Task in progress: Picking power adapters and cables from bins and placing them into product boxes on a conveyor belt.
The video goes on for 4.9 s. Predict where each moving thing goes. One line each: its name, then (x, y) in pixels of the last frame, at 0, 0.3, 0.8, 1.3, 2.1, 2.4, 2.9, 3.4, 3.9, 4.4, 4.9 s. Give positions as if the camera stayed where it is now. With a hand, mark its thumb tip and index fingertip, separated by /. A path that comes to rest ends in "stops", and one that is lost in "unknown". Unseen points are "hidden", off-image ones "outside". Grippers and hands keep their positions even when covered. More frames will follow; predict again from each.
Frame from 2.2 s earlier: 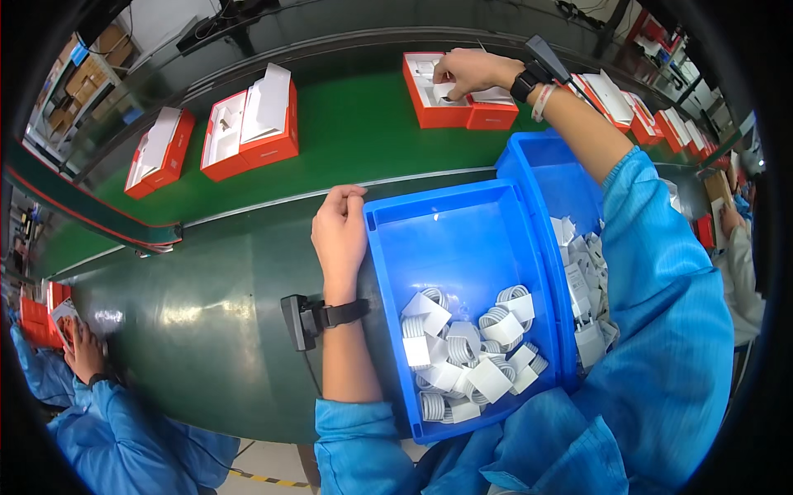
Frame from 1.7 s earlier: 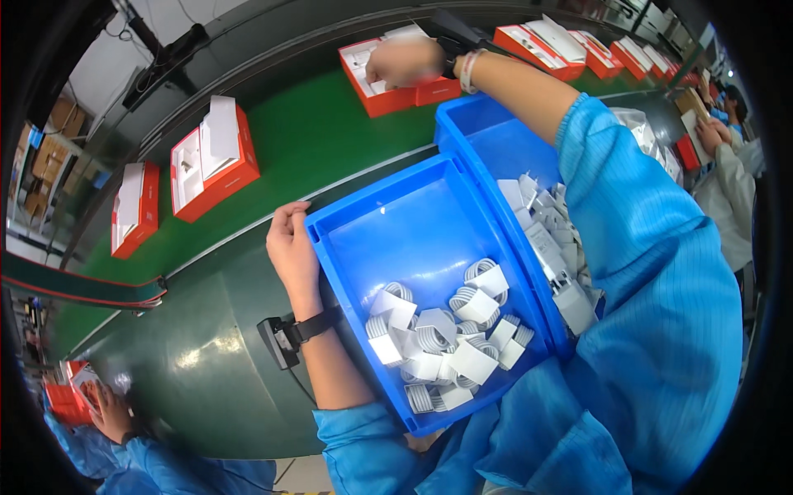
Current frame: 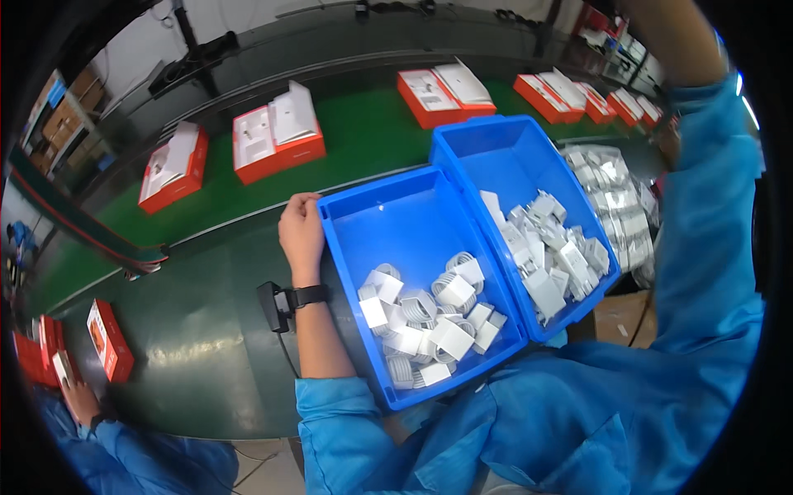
white power adapter: hidden (263, 93) (280, 124) (347, 101) stops
coiled white cable: (383, 282) (383, 282) (383, 282) (383, 282) hidden hidden (355, 253) (352, 130) (367, 121) (389, 118) (389, 118)
left hand: (307, 204)/(313, 202) (318, 200)/(324, 200) (317, 203)/(323, 204) (311, 195)/(316, 197) (289, 218)/(295, 217) (291, 219)/(297, 216) (287, 217)/(293, 218) (304, 198)/(309, 198) (304, 204)/(313, 203) (297, 203)/(306, 205) (290, 207)/(297, 209)

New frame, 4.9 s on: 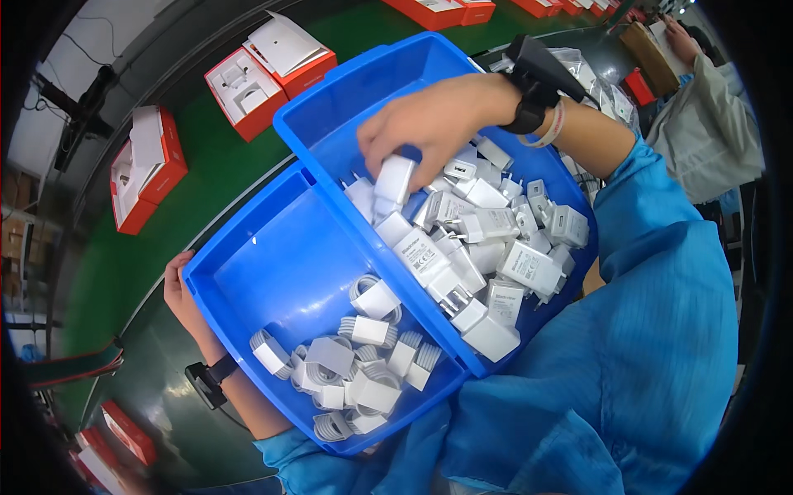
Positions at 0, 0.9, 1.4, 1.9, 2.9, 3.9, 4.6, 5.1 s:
white power adapter: (394, 183) (116, 32) (161, 124) (182, 103) hidden (245, 66) stops
coiled white cable: (270, 354) (270, 354) (270, 354) (270, 354) (270, 354) (231, 87) (265, 78) (265, 78)
left hand: (181, 261)/(192, 256) (196, 249)/(205, 244) (199, 250)/(207, 244) (201, 249)/(208, 241) (190, 246)/(199, 238) (197, 249)/(205, 242) (192, 246)/(202, 240) (144, 351)/(156, 341)
right hand: (415, 181)/(382, 175) (67, 50)/(103, 28) (132, 131)/(147, 108) (152, 103)/(164, 83) (279, 335)/(252, 320) (224, 98)/(213, 78) unknown

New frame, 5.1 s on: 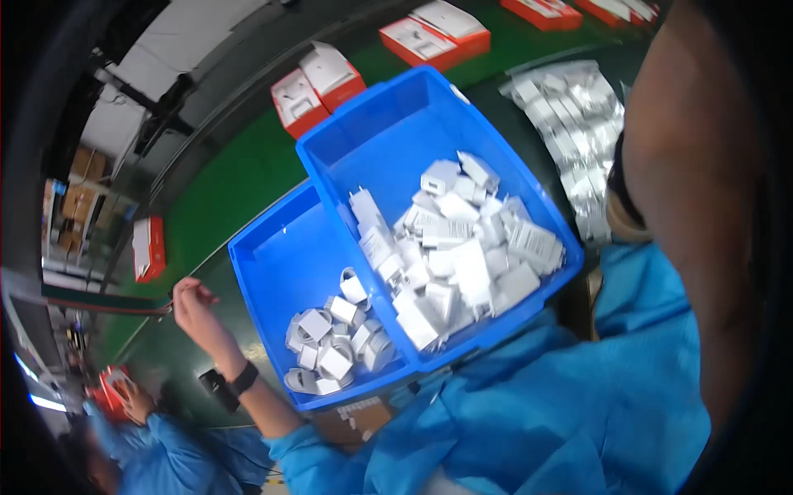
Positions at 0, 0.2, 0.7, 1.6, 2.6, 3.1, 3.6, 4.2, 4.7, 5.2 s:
white power adapter: (440, 177) (440, 177) (440, 177) (440, 177) (440, 177) (440, 177) (422, 191) (368, 174) (380, 183) (390, 170)
left hand: (188, 286)/(198, 282) (244, 349)/(263, 341) (484, 375)/(509, 361) (302, 415)/(345, 327) (327, 469)/(314, 421) (210, 464)/(190, 450) (218, 255)/(232, 256) (234, 252)/(247, 254) stops

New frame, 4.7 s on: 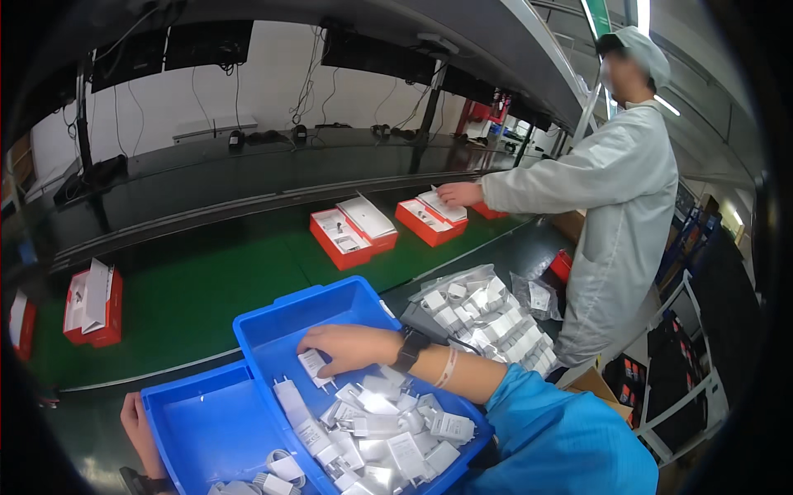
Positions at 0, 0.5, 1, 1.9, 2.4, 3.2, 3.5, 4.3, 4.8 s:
white power adapter: (315, 366) (319, 355) (333, 359) (78, 273) (98, 270) (114, 282) stops
coiled white cable: (285, 468) (285, 468) (285, 468) (285, 468) (285, 468) (285, 468) (275, 463) (213, 413) (202, 420)
left hand: (138, 391)/(150, 406) (139, 387)/(150, 403) (137, 389)/(150, 401) (127, 384)/(136, 385) (149, 383)/(164, 402) (148, 382)/(162, 400) stops
right hand: (326, 373)/(304, 351) (329, 361)/(311, 339) (341, 364)/(309, 331) (127, 248)/(110, 217) (124, 258)/(118, 243) (118, 275)/(123, 267) (251, 465)/(240, 454) (226, 421)/(200, 406) (214, 423)/(200, 413)

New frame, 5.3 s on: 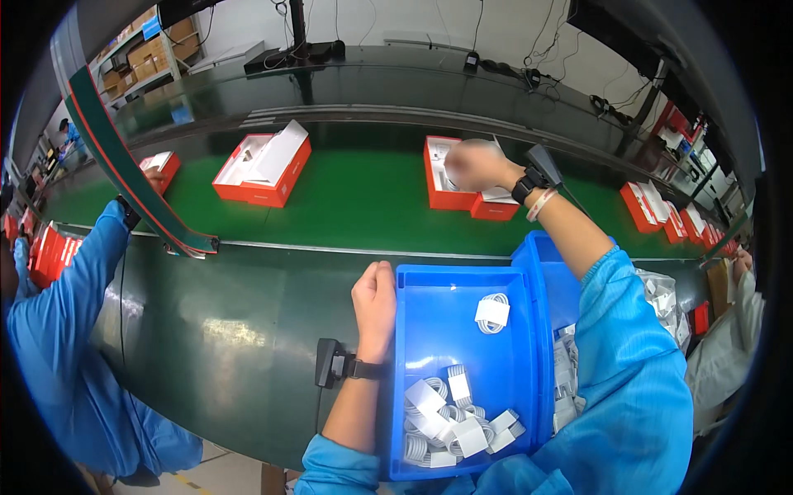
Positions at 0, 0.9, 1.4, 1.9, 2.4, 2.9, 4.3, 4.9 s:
coiled white cable: (454, 177) hidden hidden (521, 191) (521, 191) (521, 191) (521, 191) hidden
white power adapter: hidden hidden hidden hidden (560, 341) hidden (557, 324) (624, 220)
left hand: (383, 264)/(389, 287) (398, 242)/(406, 255) (403, 251)/(408, 253) (375, 259)/(377, 284) (376, 273)/(369, 259) (545, 293)/(541, 284) (374, 253)/(372, 270) (378, 249)/(373, 272)
right hand: (456, 179)/(449, 161) (483, 266)/(480, 263) (475, 290)/(473, 285) (578, 335)/(568, 306) (568, 355)/(552, 340) (526, 316)/(515, 306) (560, 334)/(551, 311) (633, 239)/(629, 201)

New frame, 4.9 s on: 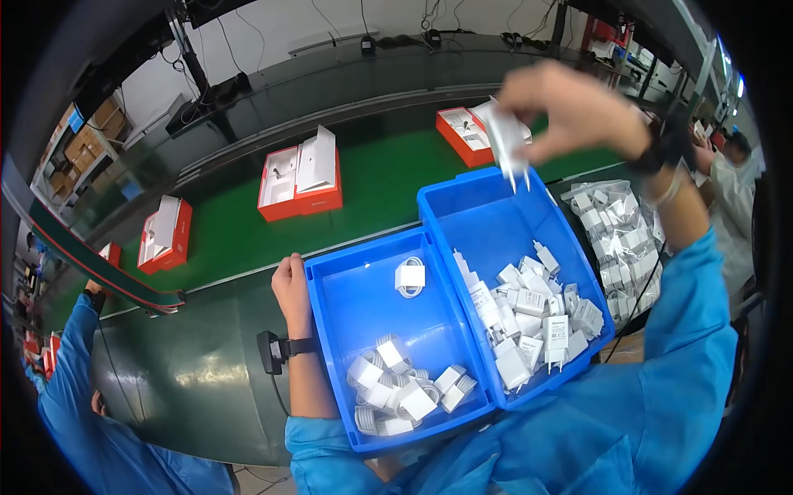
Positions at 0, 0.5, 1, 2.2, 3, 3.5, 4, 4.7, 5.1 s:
coiled white cable: (410, 276) (410, 276) (410, 276) (408, 276) (375, 285) (359, 180) (388, 162) (411, 155) (411, 155)
white power adapter: (508, 142) (301, 144) (319, 147) (388, 142) stops
left hand: (295, 254)/(299, 276) (303, 253)/(312, 267) (304, 254)/(314, 267) (298, 249)/(300, 271) (290, 256)/(296, 277) (298, 253)/(304, 274) (297, 256)/(305, 276) (291, 254)/(298, 274) (287, 262)/(293, 266)
right hand: (518, 159)/(501, 121) (293, 149)/(292, 129) (308, 153)/(314, 140) (424, 285)/(424, 264) (388, 293)/(382, 279) (372, 191)/(365, 169) (395, 170)/(387, 161) (499, 287)/(504, 268) (478, 262)/(470, 246)

